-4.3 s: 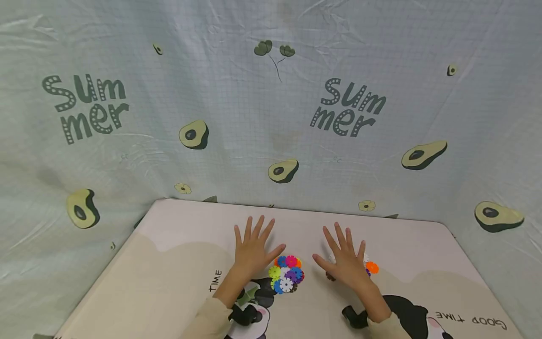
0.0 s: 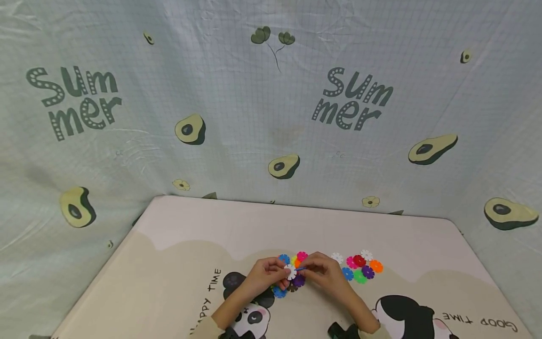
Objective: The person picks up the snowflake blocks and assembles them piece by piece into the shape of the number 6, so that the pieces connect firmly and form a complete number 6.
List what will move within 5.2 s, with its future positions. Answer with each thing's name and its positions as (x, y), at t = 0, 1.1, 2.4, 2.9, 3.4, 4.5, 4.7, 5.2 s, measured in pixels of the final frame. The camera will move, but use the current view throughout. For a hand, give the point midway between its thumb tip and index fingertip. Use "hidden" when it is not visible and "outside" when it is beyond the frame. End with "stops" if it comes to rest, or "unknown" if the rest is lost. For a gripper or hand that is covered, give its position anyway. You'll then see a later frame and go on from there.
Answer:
white snowflake block: (290, 272) (291, 276) (288, 287) (287, 285) stops
pink snowflake block: (302, 256) (302, 256) (302, 256) (302, 256) (300, 260) (300, 265) (300, 266) (299, 270)

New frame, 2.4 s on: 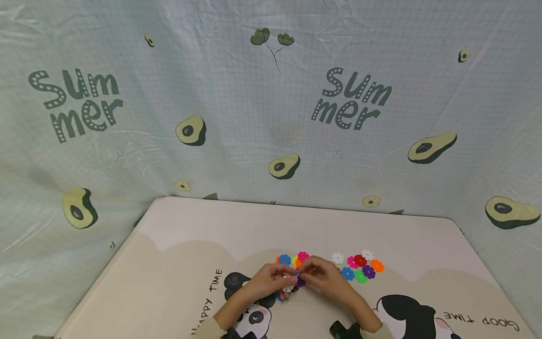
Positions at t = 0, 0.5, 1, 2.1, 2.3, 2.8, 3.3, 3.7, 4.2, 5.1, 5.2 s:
blue snowflake block: (296, 275) (292, 274) hidden hidden hidden (293, 275) (291, 277) (289, 279) stops
pink snowflake block: (303, 256) (303, 256) (303, 259) (302, 264) (302, 265) (301, 269) (298, 269) (297, 269) (295, 274) stops
right hand: (296, 273) (302, 262) (298, 260) (301, 261) (301, 262) (298, 266) stops

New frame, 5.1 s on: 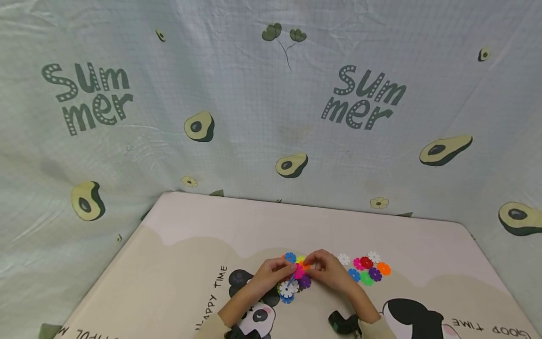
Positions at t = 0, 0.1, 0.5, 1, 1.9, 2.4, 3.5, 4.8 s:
white snowflake block: (288, 289) (287, 291) (292, 292) (293, 290) (291, 295) (289, 297) (288, 298) (282, 307)
pink snowflake block: (299, 271) (298, 272) (297, 270) (297, 269) (297, 272) (296, 274) (296, 276) (288, 281)

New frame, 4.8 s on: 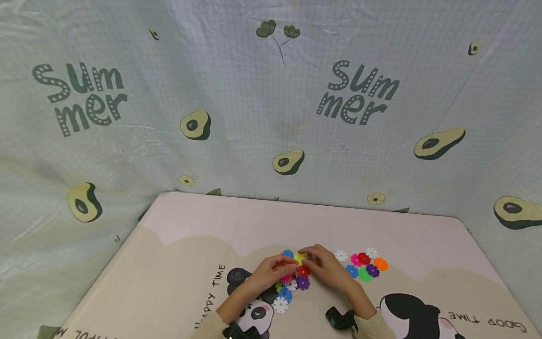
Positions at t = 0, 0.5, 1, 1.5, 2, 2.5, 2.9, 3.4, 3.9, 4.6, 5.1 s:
right hand: (297, 258) (297, 259) (300, 258) (304, 252) (303, 252) (299, 256) (297, 255) (295, 260) (306, 271) (304, 273) (307, 268)

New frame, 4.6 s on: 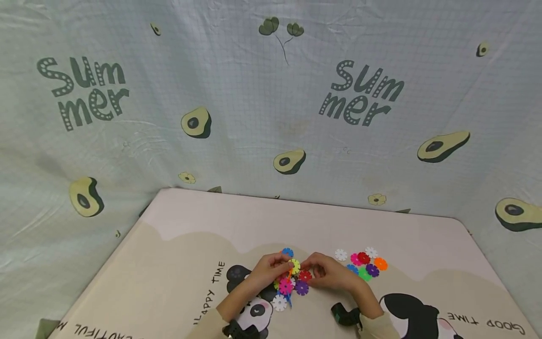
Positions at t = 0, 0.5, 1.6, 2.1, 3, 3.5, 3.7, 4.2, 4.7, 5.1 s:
yellow snowflake block: (294, 266) (293, 267) (294, 272) (294, 271) (290, 278) stops
red snowflake block: (305, 275) (308, 273) (304, 268) (303, 265) (299, 265) (293, 260) stops
white snowflake block: hidden hidden hidden hidden hidden hidden hidden (299, 267) (299, 265) (304, 254)
right hand: (300, 275) (303, 271) (298, 268) (298, 268) (295, 266) (294, 266) (291, 264) (289, 267) (297, 260) (302, 250)

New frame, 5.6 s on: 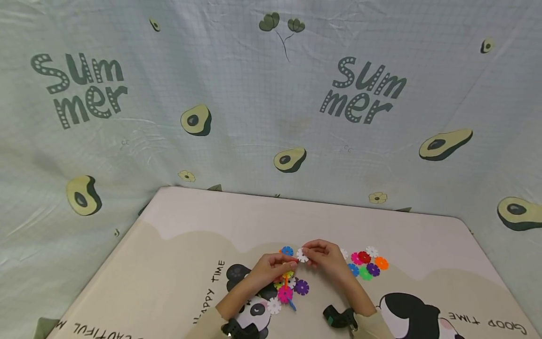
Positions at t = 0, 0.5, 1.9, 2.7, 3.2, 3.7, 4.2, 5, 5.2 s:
blue snowflake block: (292, 304) (290, 306) (293, 311) (295, 313) (297, 313) (295, 314) (298, 317) (305, 317) (307, 317)
pink snowflake block: (285, 294) (284, 295) (284, 301) (285, 304) (287, 304) (285, 306) (288, 308) (294, 313) (295, 312)
orange snowflake block: (285, 282) (285, 284) (282, 290) (283, 293) (285, 293) (283, 293) (285, 296) (288, 302) (289, 301)
yellow snowflake block: (287, 276) (286, 278) (281, 278) (281, 280) (283, 281) (282, 281) (281, 284) (283, 290) (283, 290)
red snowflake block: (293, 262) (293, 265) (287, 269) (287, 270) (289, 270) (288, 272) (287, 274) stops
white snowflake block: (302, 255) (301, 259) (293, 259) (294, 262) (295, 263) (294, 264) (292, 266) stops
white snowflake block: (291, 282) (291, 282) (293, 280) (304, 262) (306, 259) (304, 260) (299, 259) (295, 261) (295, 261)
right hand: (299, 249) (297, 253) (286, 281) (300, 265) (303, 260) (300, 262) (296, 261) (300, 278) (300, 283)

